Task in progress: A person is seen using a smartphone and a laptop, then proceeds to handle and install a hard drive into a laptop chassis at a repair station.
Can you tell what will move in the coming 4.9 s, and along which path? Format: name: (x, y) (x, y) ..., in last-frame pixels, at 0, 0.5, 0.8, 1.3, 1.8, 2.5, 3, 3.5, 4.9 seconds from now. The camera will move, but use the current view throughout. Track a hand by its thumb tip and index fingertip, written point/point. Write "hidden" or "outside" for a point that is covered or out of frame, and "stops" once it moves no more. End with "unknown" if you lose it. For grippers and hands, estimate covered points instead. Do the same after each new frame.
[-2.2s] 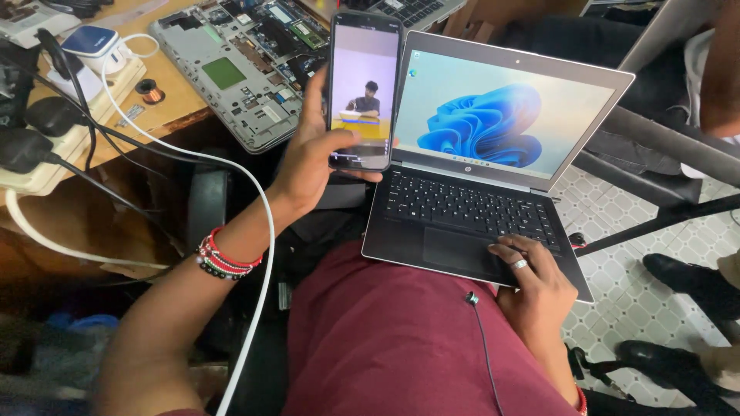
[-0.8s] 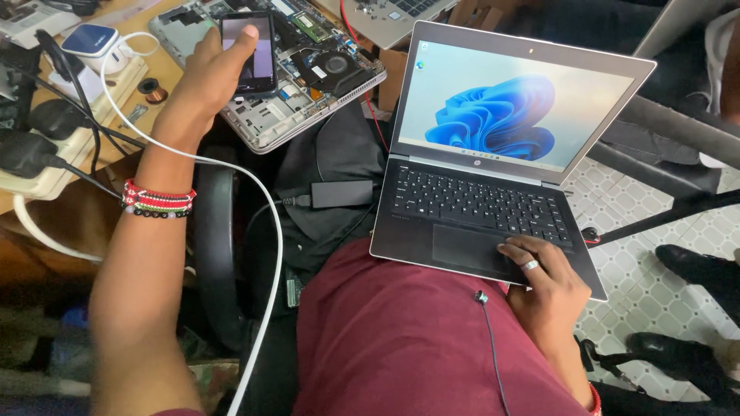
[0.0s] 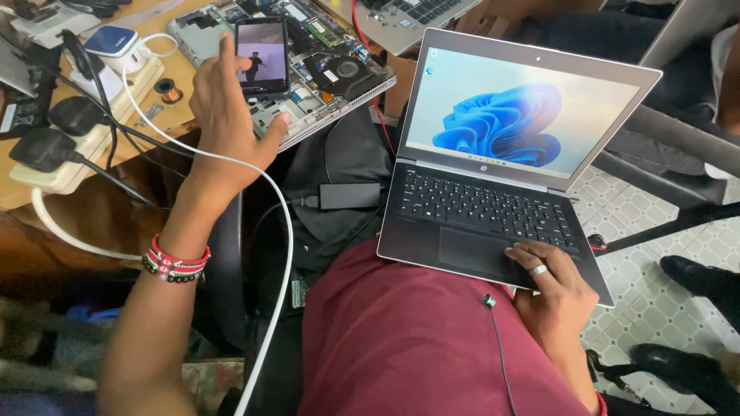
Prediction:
black charger cable with barrel plug: (575, 200) (575, 200) (575, 200) (575, 200) (575, 200) (575, 200) hidden hidden (664, 222)
left hand: (284, 114)/(227, 39) (332, 141)/(312, 79) (394, 244)/(417, 189) (383, 270)/(414, 212) (357, 234)/(377, 174) (453, 239)/(471, 205) (581, 196)/(580, 190) (596, 192)/(587, 200) (667, 232)/(666, 239)
right hand: (542, 292)/(509, 254) (540, 294)/(509, 254) (545, 294)/(513, 254) (546, 292)/(517, 252) (544, 293)/(516, 250) (547, 271)/(520, 254) (549, 277)/(523, 255) (551, 275)/(520, 257) (548, 287)/(521, 248)

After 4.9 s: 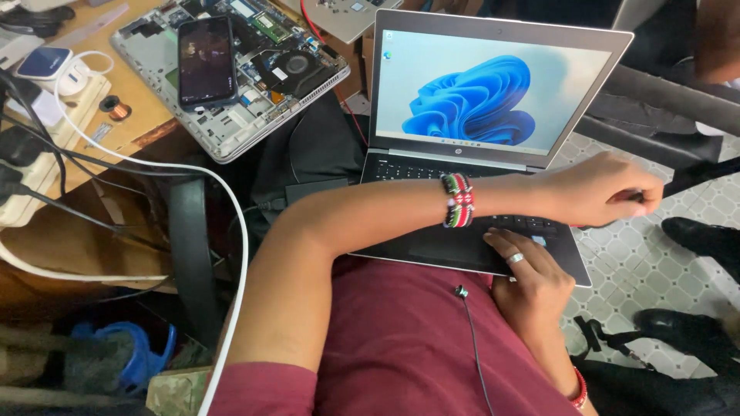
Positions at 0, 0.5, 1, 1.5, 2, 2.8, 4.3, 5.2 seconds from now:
black charger cable with barrel plug: (634, 198) (685, 386) (478, 332) (436, 319) (436, 317) (435, 314) (431, 312) (429, 312)
left hand: (639, 207)/(638, 215) (681, 387)/(698, 409) (493, 345)/(491, 340) (446, 332)/(452, 328) (444, 329)/(453, 326) (444, 326)/(456, 322) (440, 325)/(458, 321) (440, 322)/(468, 319)
right hand: (520, 275)/(488, 237) (526, 264)/(501, 236) (530, 261)/(500, 241) (505, 247)/(478, 238) (507, 256)/(478, 242) (520, 260)/(483, 239) stops

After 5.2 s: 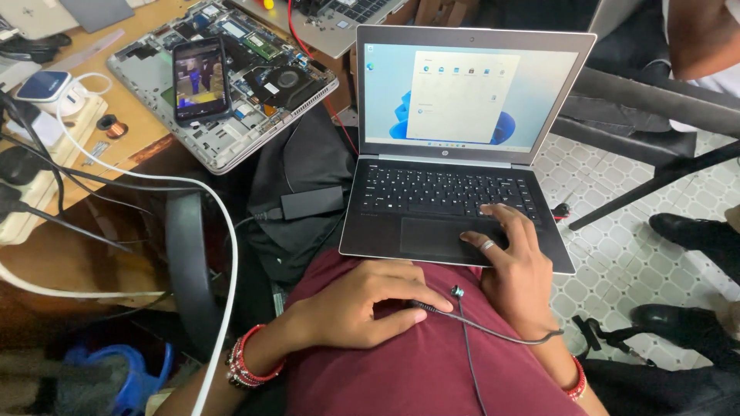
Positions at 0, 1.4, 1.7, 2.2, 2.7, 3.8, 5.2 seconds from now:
black charger cable with barrel plug: (416, 304) (417, 304) (419, 304) (418, 304) (404, 295) (306, 298) (306, 298)
left hand: (426, 312)/(452, 307) (425, 313)/(451, 308) (428, 315)/(450, 309) (426, 314)/(450, 307) (413, 302)/(432, 299) (322, 219)/(327, 185) (361, 114)/(362, 114)
right hand: (499, 254)/(466, 235) (504, 263)/(469, 236) (501, 261)/(471, 239) (496, 254)/(468, 234) (503, 256)/(472, 238) (495, 242)/(474, 243) (537, 206)/(500, 218)

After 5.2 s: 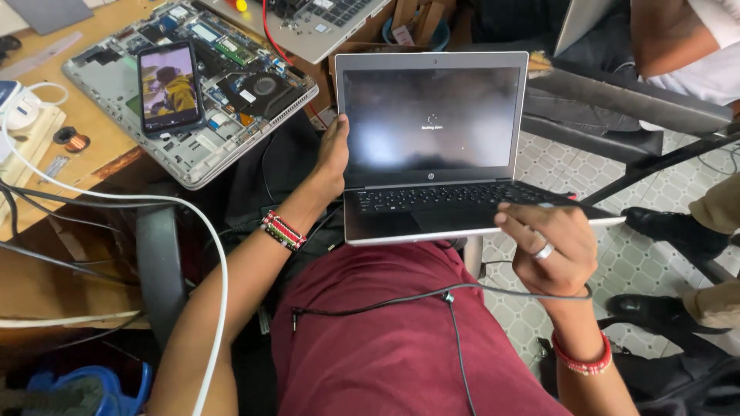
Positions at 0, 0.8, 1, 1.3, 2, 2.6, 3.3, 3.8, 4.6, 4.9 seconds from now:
silver HP laptop: (437, 168) (437, 158) (446, 147) (446, 144) (449, 151) (452, 151) (435, 171) (430, 177) (435, 175) (437, 175)
black 2.5-inch drive: hidden hidden hidden hidden hidden (520, 134) (520, 134) (520, 134) (509, 145) (508, 148)
left hand: (342, 116)/(343, 115) (341, 119)/(344, 113) (341, 120)/(343, 111) (338, 122)/(350, 130) (358, 135)/(367, 154) (361, 136)/(371, 144) (378, 150)/(376, 148) (370, 153)/(347, 125) (479, 166)/(483, 146) (483, 163)/(489, 152)
right hand: (528, 214)/(492, 227) (519, 188)/(499, 193) (520, 172)/(504, 164) (526, 160)/(506, 133) (507, 137)/(476, 107) (573, 149)/(594, 121) (523, 158)/(523, 145) (515, 169)/(511, 156) (509, 175)/(506, 154) (516, 185)/(509, 154)

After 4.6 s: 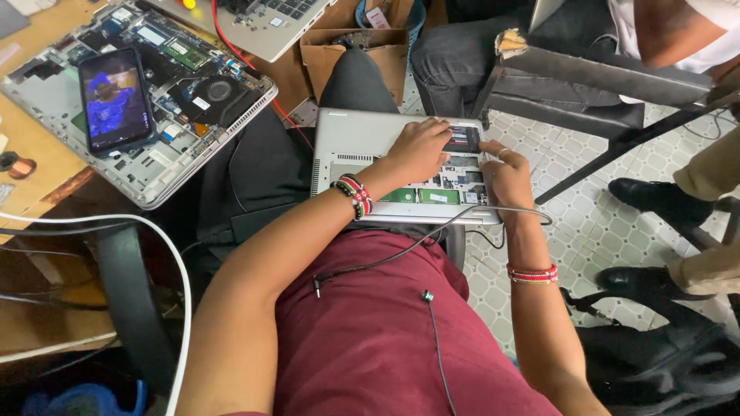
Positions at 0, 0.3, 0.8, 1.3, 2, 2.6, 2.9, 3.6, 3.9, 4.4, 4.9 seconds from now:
black 2.5-inch drive: (459, 139) (461, 140) (448, 146) (456, 149) (448, 147) (445, 146) (441, 150) (441, 150) (443, 153) (453, 159) (451, 161)
left hand: (447, 156)/(450, 134) (452, 151)/(458, 140) (447, 150)/(451, 140) (455, 143)/(456, 158) (449, 139)/(461, 142) (451, 142)/(460, 140) (450, 144)/(458, 141) (436, 154)/(460, 140) (462, 166)/(471, 120) (470, 167)/(472, 128) (474, 168)/(462, 146)
right hand: (477, 163)/(473, 142) (482, 174)/(475, 142) (483, 170)/(474, 139) (485, 156)/(484, 143) (479, 152)/(476, 137) (483, 139)/(479, 142) (478, 135)/(475, 144) (479, 132)/(483, 141) (481, 133)/(481, 153) (487, 129)/(482, 142) (487, 131)/(483, 147)

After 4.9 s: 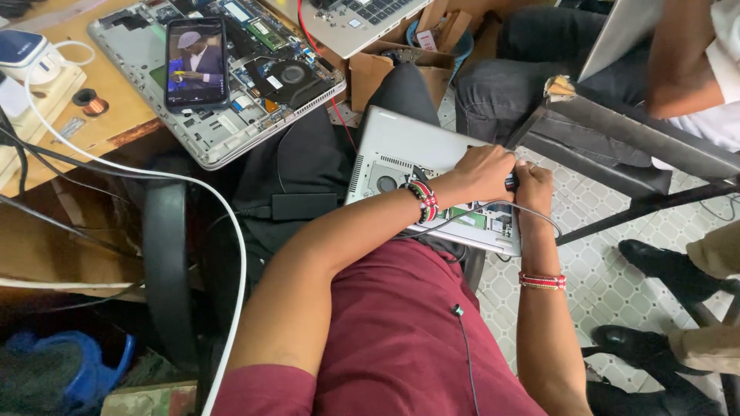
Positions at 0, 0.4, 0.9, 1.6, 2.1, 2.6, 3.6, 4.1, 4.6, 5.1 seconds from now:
black charger cable with barrel plug: (363, 242) (363, 242) (363, 242) (363, 242) (363, 242) (363, 242) (363, 242) (379, 240) (356, 334) hidden
black 2.5-inch drive: (510, 179) (509, 178) (511, 179) (501, 143) (447, 142) (422, 160) (420, 162) (420, 163) (421, 161) (408, 155)
left hand: (510, 195)/(503, 172) (508, 194)/(498, 175) (510, 193)/(504, 172) (506, 168)/(504, 122) (450, 167)/(447, 122) (431, 185)/(428, 139) (429, 188)/(425, 143) (429, 190)/(425, 143) (431, 192)/(424, 143) (414, 182)/(395, 159)
right hand: (522, 164)/(515, 178) (519, 166)/(513, 177) (522, 162)/(520, 175) (525, 154)/(519, 170) (518, 164)/(519, 156) (530, 182)/(526, 178) (536, 189)/(527, 195) (539, 248)/(539, 264) (551, 408)/(567, 407) (244, 341)/(235, 343)

